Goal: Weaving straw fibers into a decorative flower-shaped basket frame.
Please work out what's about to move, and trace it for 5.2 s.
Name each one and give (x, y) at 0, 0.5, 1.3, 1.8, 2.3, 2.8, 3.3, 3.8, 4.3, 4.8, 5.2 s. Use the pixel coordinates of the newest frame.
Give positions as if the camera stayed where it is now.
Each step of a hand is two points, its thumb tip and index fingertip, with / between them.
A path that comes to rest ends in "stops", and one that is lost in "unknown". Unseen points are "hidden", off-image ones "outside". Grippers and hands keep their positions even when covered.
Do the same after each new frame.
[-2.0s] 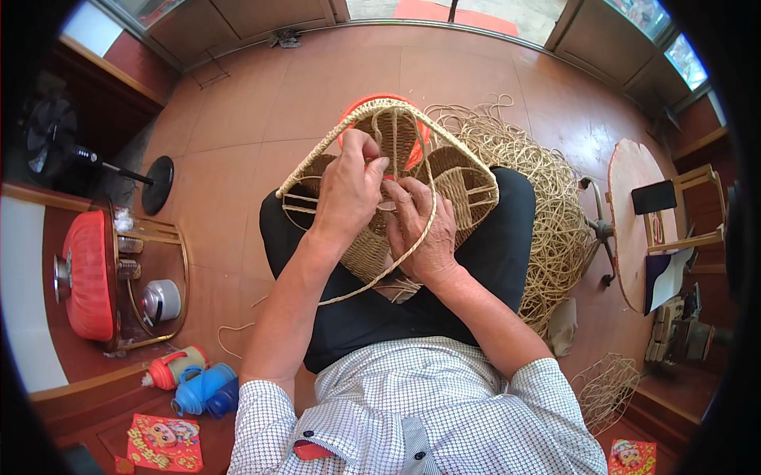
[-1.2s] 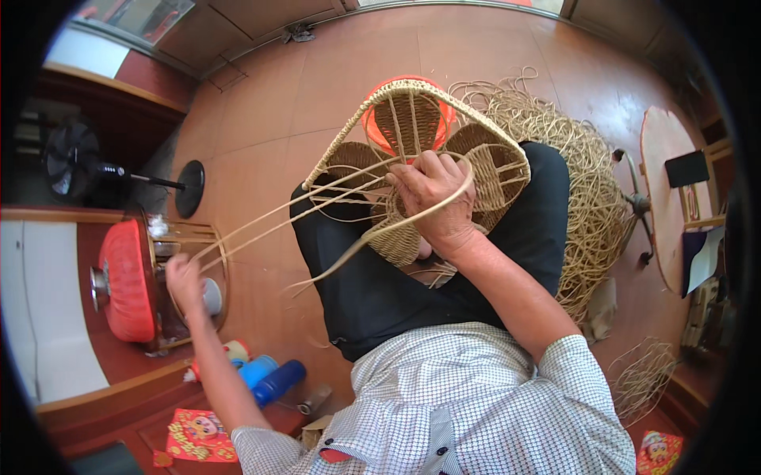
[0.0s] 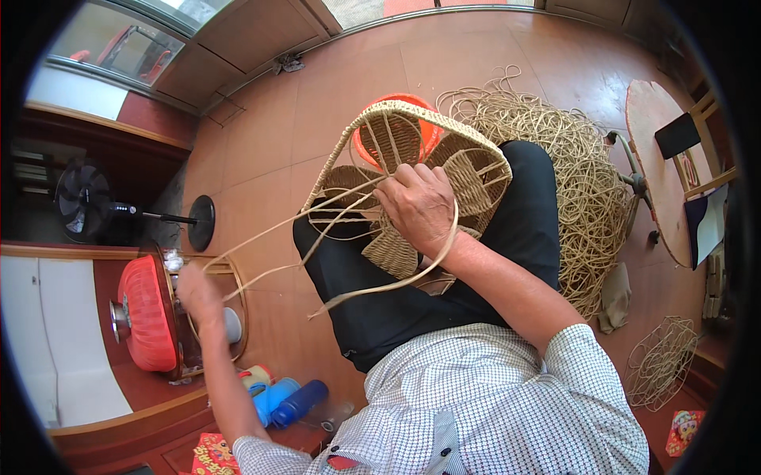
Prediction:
long straw cord: (285, 223) (301, 279) (346, 210) (271, 290) (317, 230) (401, 163) (530, 248) (426, 299) (333, 308) (291, 252) (258, 258)
left hand: (197, 271)/(200, 277) (196, 434)/(198, 440) (315, 242)/(317, 239) (208, 304)/(206, 305) (310, 267)/(313, 261) (439, 205)/(434, 189) (404, 255)/(392, 255) (323, 264)/(309, 271) (267, 285)/(260, 292) (234, 308)/(230, 312) (170, 329)/(169, 329)
right hand: (381, 192)/(392, 195) (382, 187)/(387, 180) (385, 185)/(365, 150) (380, 185)/(352, 144) (382, 181)/(346, 134) (472, 153)/(468, 117) (668, 224)/(668, 219) (672, 333)/(672, 333) (602, 209)/(604, 195) (380, 192)/(385, 186) (374, 183)/(374, 174)

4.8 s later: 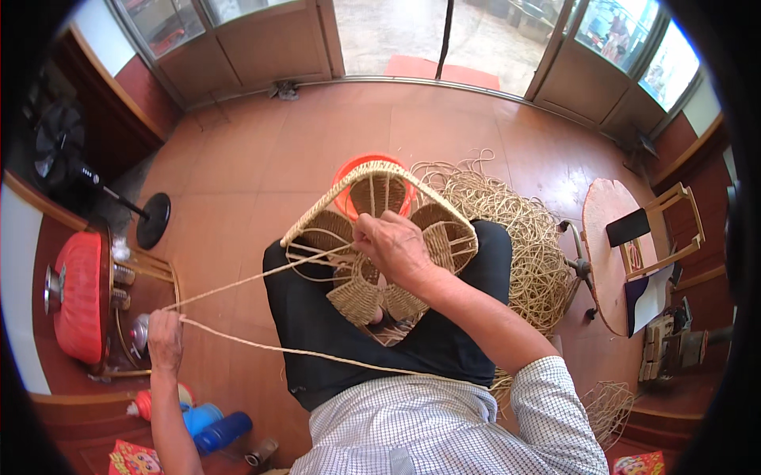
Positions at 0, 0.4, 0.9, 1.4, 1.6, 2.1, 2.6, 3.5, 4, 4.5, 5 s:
long straw cord: (256, 278) (217, 275) (289, 254) (348, 218) (369, 220) (405, 207) (360, 181) (515, 257) (452, 243) (448, 239) (456, 200)
left hand: (180, 319)/(175, 322) (105, 320)/(104, 320) (230, 313)/(232, 312) (352, 252)/(354, 242) (364, 242)/(367, 233) (379, 230)/(377, 224) (373, 244)/(378, 232) (408, 241)/(411, 235) (410, 238)/(404, 231) (409, 237)/(404, 233) (411, 244)/(414, 237)
right hand: (358, 242)/(365, 237) (354, 233)/(357, 224) (359, 233)/(355, 192) (395, 230)/(392, 216) (410, 232)/(406, 219) (432, 205)/(445, 173) (393, 230)/(404, 176) (639, 296)/(641, 294) (471, 255)/(474, 235) (489, 232)/(489, 232) (513, 170)/(513, 173)

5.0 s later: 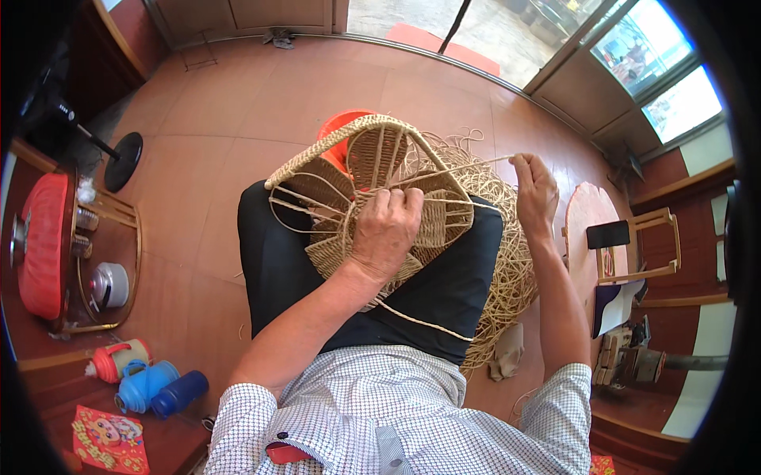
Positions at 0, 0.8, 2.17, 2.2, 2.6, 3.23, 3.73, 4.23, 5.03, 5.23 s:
long straw cord: (458, 169) (554, 219) (511, 141) (522, 146) (539, 201) (427, 181) (257, 244) (275, 272) (260, 284) (281, 286)
left hand: (403, 205)/(407, 199) (406, 203)/(409, 197) (405, 194)/(401, 195) (405, 194)/(401, 194) (406, 185)/(408, 176) (382, 187)/(375, 182) (91, 291)/(102, 290) (119, 337)/(114, 333) (123, 294)/(125, 295) (147, 309)/(142, 304)
right hand: (517, 152)/(515, 155) (678, 265)/(672, 270) (571, 142)/(571, 134) (587, 145)/(588, 132) (581, 221)/(582, 218) (400, 209)/(402, 194) (398, 200)/(402, 197) (401, 200)/(405, 196) (403, 194)/(408, 190) (402, 194)/(411, 191)

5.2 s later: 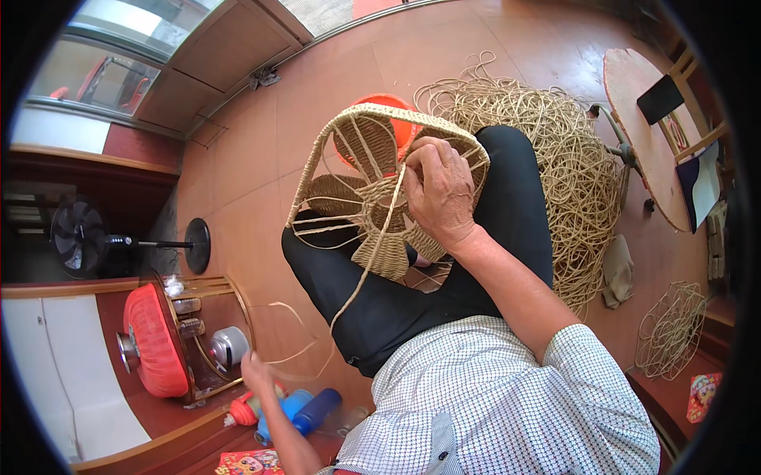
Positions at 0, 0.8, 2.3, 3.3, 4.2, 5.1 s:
long straw cord: (351, 297) (431, 203) (386, 167) (306, 223) (344, 194) (298, 320)
left hand: (256, 355)/(252, 352) (389, 157)/(383, 148) (349, 138)/(343, 140) (243, 266)/(231, 254) (328, 213)/(319, 203) (219, 398)/(217, 404)
right hand: (410, 168)/(414, 163) (405, 177)/(406, 168) (395, 206)/(382, 176) (365, 195)/(367, 190) (362, 191)/(368, 189) (353, 183)/(315, 151)

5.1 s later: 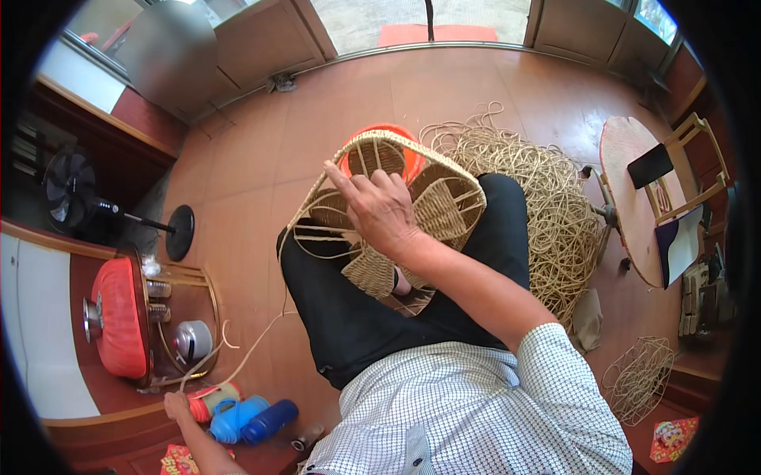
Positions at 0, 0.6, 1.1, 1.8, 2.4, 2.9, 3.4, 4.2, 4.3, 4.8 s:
long straw cord: (268, 327) (306, 211) (416, 191) (346, 158) (350, 190) (358, 182) (426, 184) (535, 253) (534, 258) (514, 267)
left hand: (176, 388)/(173, 394) (292, 282)/(290, 288) (381, 205)/(380, 198) (382, 208)/(383, 199) (383, 208)/(384, 197) (381, 206)/(382, 198) (397, 208)/(401, 194) (410, 200)/(411, 191) (409, 199)/(409, 192) (408, 184)/(403, 177)
right hand: (357, 201)/(331, 163) (358, 200)/(352, 162) (465, 156)/(452, 159) (451, 198)/(447, 160) (394, 198)/(396, 140) (406, 199)/(388, 143) (468, 198)/(463, 183) (677, 364)/(673, 354) (679, 382)/(673, 373) (632, 391)/(629, 392)

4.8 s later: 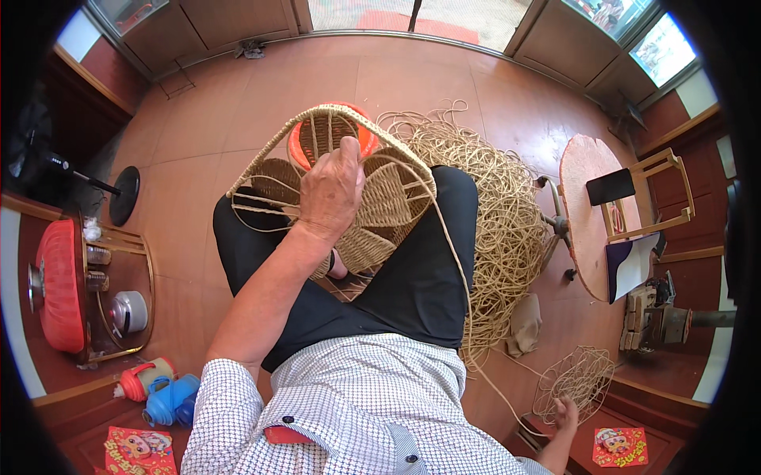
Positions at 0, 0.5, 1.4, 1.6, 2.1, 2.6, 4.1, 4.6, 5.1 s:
long straw cord: (458, 261) (429, 179) (412, 162) (413, 164) (333, 166) (206, 220) (245, 225) (237, 200) (248, 185)
left hand: (358, 164)/(354, 156) (354, 161)/(345, 159) (322, 123)/(320, 119) (317, 143)/(304, 141) (280, 177)/(275, 166) (101, 287)/(98, 285) (173, 324)/(166, 314) (207, 237)/(204, 238) (221, 245)/(219, 237)
right hand: (571, 396)/(567, 396) (514, 254)/(515, 243) (340, 211)/(331, 168) (338, 210)/(330, 170) (328, 195)/(324, 172) (302, 185)/(314, 186) (305, 179)/(294, 133) (308, 170)/(288, 120) (304, 171)/(294, 119)

